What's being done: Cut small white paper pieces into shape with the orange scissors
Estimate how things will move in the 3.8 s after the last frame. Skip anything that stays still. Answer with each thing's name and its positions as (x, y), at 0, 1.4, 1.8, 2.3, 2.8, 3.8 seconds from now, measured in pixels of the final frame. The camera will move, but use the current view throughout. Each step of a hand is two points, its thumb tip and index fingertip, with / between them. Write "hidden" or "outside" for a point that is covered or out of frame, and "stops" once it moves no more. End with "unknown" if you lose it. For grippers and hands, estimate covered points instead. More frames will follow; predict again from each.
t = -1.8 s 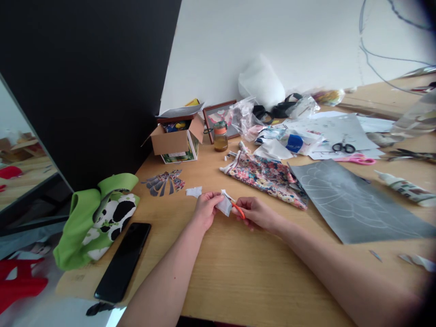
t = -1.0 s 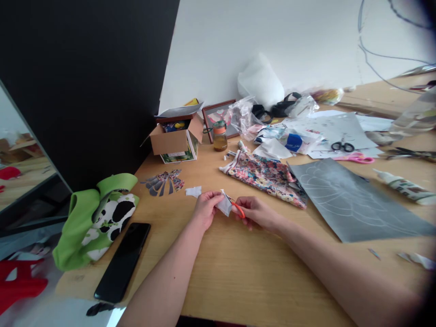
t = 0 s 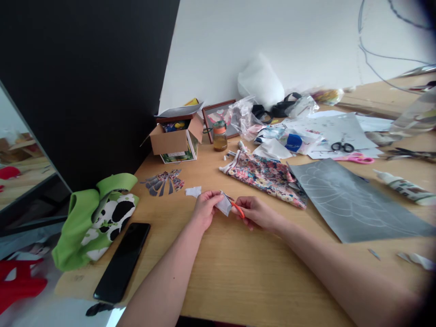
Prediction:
orange scissors: (237, 207) (237, 207) (237, 208) (237, 210) (237, 210) (246, 193)
left hand: (227, 196)/(222, 195) (226, 199)/(225, 189) (225, 201)/(226, 191) (226, 201)/(227, 192) (227, 203)/(228, 193) (221, 196)/(210, 175)
right hand: (229, 211)/(238, 214) (230, 210)/(237, 214) (230, 212)/(237, 215) (230, 212)/(237, 215) (230, 212)/(236, 214) (240, 190)/(239, 192)

